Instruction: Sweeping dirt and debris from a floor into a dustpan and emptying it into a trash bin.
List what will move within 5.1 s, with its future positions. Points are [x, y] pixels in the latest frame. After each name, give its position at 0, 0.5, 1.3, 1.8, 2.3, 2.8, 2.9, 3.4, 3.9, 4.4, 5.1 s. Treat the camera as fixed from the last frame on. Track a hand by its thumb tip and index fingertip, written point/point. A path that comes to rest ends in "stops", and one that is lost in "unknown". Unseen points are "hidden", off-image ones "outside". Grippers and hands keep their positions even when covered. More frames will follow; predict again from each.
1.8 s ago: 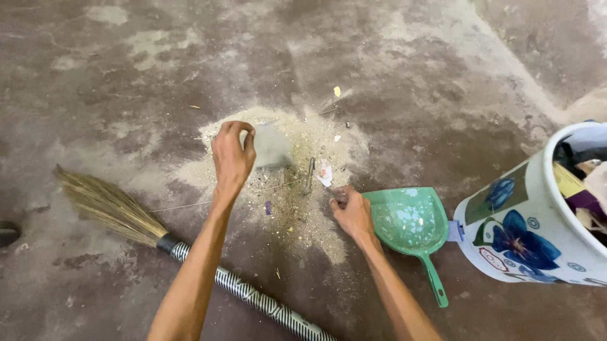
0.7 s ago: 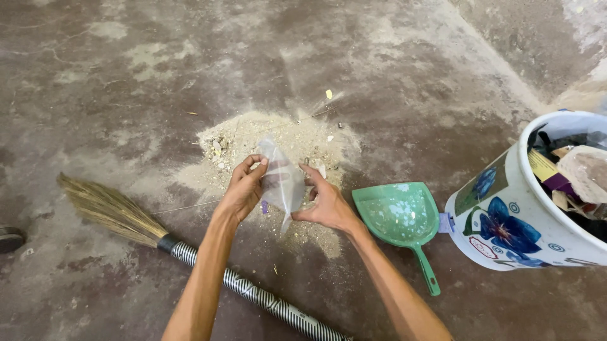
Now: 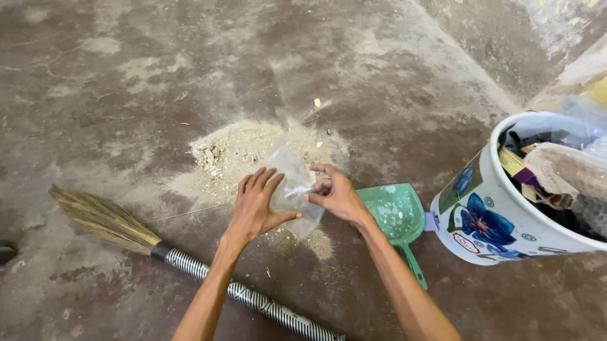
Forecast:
green plastic dustpan: [394, 215] [394, 215] [394, 215] [394, 215] [394, 215] [394, 215] [394, 215] [394, 215] [388, 213] [344, 180] [157, 206]
clear plastic bag: [294, 189] [330, 188] outside [554, 226] [537, 220] [533, 223] [541, 218] outside outside outside hidden
left hand: [296, 218]/[280, 174] [310, 191]/[311, 183] [410, 177]/[404, 147] [395, 180]/[388, 157] [399, 182]/[393, 166] [390, 194]/[385, 177] [387, 194]/[381, 178] [369, 202]/[365, 197] [385, 248]/[383, 250] [358, 212]/[366, 223] [181, 239]/[193, 238]
right hand: [309, 198]/[313, 168] [330, 191]/[366, 140] outside [556, 188]/[532, 195] [526, 207]/[517, 189] [527, 213]/[523, 206] [541, 207]/[532, 187] [517, 174]/[519, 165] [400, 250]/[420, 242] [359, 236]/[365, 223] [247, 256]/[252, 241]

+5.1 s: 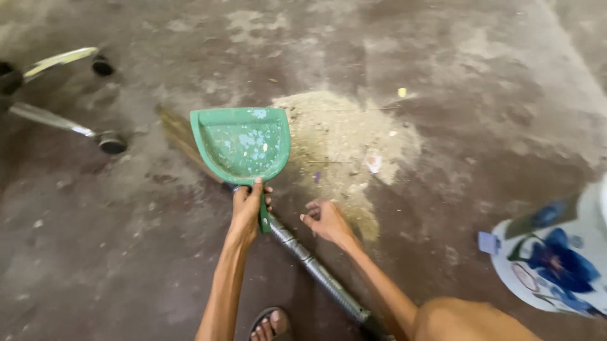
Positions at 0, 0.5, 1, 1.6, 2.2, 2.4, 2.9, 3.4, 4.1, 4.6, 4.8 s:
green plastic dustpan: [242, 147] [171, 167] [154, 173] [171, 179] [188, 176] [192, 177] [207, 176] [261, 134] [276, 123] [298, 112] [302, 115]
grass broom with striped handle: [270, 223] [217, 173] [227, 165] [261, 177] [327, 161] [304, 170] [350, 174] [425, 157] [420, 156] [370, 139] [368, 143]
left hand: [255, 180]/[263, 184] [201, 198]/[195, 203] [185, 199]/[185, 208] [204, 198]/[203, 207] [215, 199]/[213, 208] [220, 199]/[217, 207] [228, 201]/[225, 212] [244, 148]/[241, 153] [252, 115]/[248, 105] [277, 106]/[273, 99] [282, 109]/[275, 108]
right hand: [303, 217]/[309, 207] [256, 208]/[263, 195] [265, 203]/[276, 192] [293, 205]/[298, 192] [349, 197]/[353, 181] [326, 210]/[330, 187] [372, 211]/[373, 189] [428, 200]/[440, 181] [437, 194]/[444, 178] [389, 177]/[392, 165] [389, 182]/[392, 168]

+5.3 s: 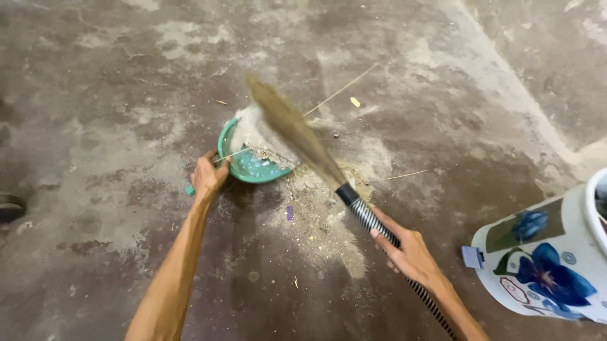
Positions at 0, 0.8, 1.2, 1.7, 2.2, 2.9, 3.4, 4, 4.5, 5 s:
green plastic dustpan: [251, 154] [259, 159] [269, 175] [393, 191] [465, 217] [545, 207] [572, 257] [589, 301] [562, 264] [602, 238]
grass broom with striped handle: [347, 194] [443, 200] [408, 223] [386, 247] [373, 232] [377, 237] [372, 233] [376, 234] [400, 279] [387, 256]
long curved broom straw: [341, 89] [330, 90] [353, 136] [571, 186] outside outside outside outside stops
left hand: [230, 158]/[217, 152] [240, 186]/[224, 176] [244, 200]/[232, 184] [354, 217]/[344, 185] [419, 233]/[408, 207] [496, 210]/[478, 170] [541, 230]/[523, 216] outside outside outside
right hand: [373, 235]/[374, 207] [454, 247]/[459, 223] [416, 266]/[426, 242] [401, 282]/[403, 252] [412, 291]/[410, 271] [418, 296]/[414, 281] [421, 300]/[417, 283] [421, 301]/[420, 281] [423, 305]/[423, 287] [420, 305]/[419, 288]

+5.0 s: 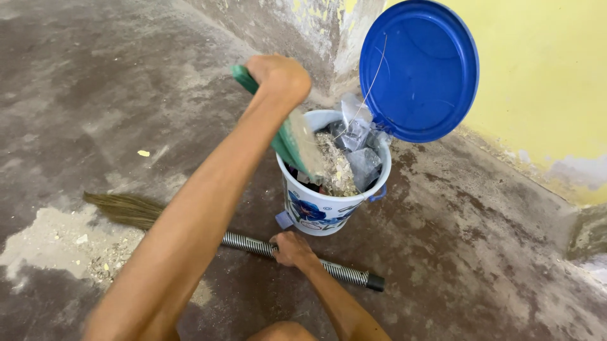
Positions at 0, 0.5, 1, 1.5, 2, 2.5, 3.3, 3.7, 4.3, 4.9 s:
green plastic dustpan: [294, 142] [293, 142] [298, 141] [318, 112] [337, 105] [349, 139] [341, 126] [293, 115] [202, 135] [67, 291]
grass broom with striped handle: [230, 239] [222, 233] [226, 235] [234, 242] [231, 241] [235, 241] [240, 243] [199, 240] [198, 242] [186, 248]
left hand: [286, 121]/[279, 107] [278, 124]/[271, 103] [282, 104]/[280, 102] [290, 85]/[296, 92] [298, 103]/[298, 104] [328, 127]/[318, 132] [315, 131]/[323, 117] [251, 127]/[258, 111] [176, 175]/[170, 172] [64, 336]/[66, 337]
right hand: [275, 254]/[272, 241] [278, 254]/[273, 242] [277, 255]/[273, 241] [276, 256]/[272, 243] [277, 257]/[274, 243] [278, 257]/[274, 245] [278, 257]/[275, 243] [273, 258]/[271, 242] [257, 260]/[256, 247] [254, 257]/[254, 238]

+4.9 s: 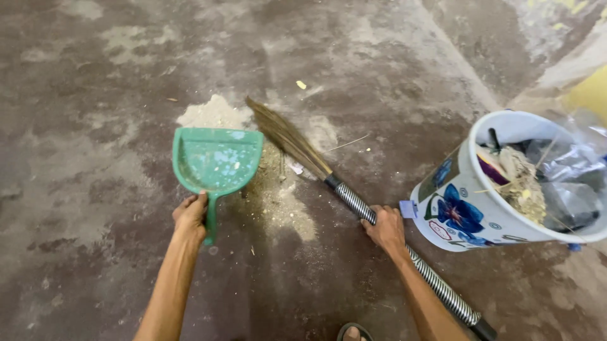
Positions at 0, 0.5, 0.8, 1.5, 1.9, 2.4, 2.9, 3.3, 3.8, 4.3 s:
green plastic dustpan: [217, 162] [187, 193] [169, 215] [167, 213] [170, 204] stops
grass broom with striped handle: [333, 181] [344, 156] [369, 154] [378, 165] stops
white paper scrap: [296, 167] [296, 167] [296, 167] [296, 167] [296, 167] [292, 164] [286, 160] [293, 152] [287, 170] [287, 170]
thin broom straw: [347, 143] [347, 143] [347, 143] [347, 143] [354, 137] [365, 145] [379, 156] [336, 163] [320, 183] [297, 169]
small dark metal rod: [282, 165] [282, 165] [282, 165] [282, 165] [282, 165] [282, 165] [243, 161] [247, 177] stops
left hand: [205, 193]/[203, 194] [184, 221]/[174, 230] [178, 247]/[156, 250] [177, 252]/[148, 251] [180, 241]/[157, 241] [198, 224]/[156, 210] [272, 174]/[276, 158] [274, 166]/[285, 159] [289, 150]/[290, 146] [290, 153]/[290, 146]
right hand: [365, 222]/[372, 207] [368, 204]/[382, 191] [378, 200]/[389, 196] [340, 164]/[341, 157] [328, 150]/[322, 146] [335, 138]/[328, 134] [325, 154]/[314, 146] [340, 166]/[334, 160] [318, 160]/[318, 156] [298, 162]/[297, 152]

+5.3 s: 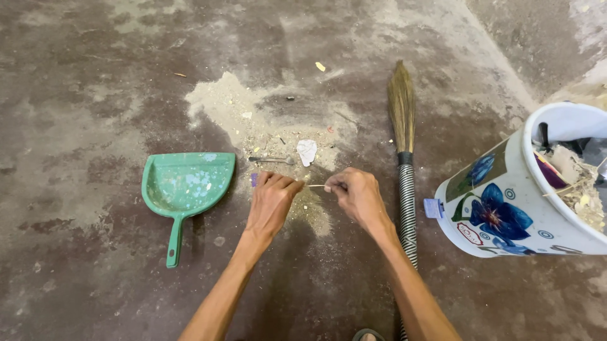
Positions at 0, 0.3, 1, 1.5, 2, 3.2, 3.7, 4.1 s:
thin broom straw: [316, 186] [317, 189] [446, 179] hidden hidden hidden hidden hidden
left hand: [295, 189]/[300, 182] [309, 196]/[311, 191] [423, 175]/[424, 149] [456, 174]/[450, 159] [480, 179]/[472, 165] [547, 181]/[546, 171] [560, 175]/[562, 171] [558, 188]/[568, 190]
right hand: [333, 187]/[328, 185] [321, 181]/[320, 176] [474, 187]/[468, 181] [599, 233]/outside [583, 265]/[593, 251] outside outside outside

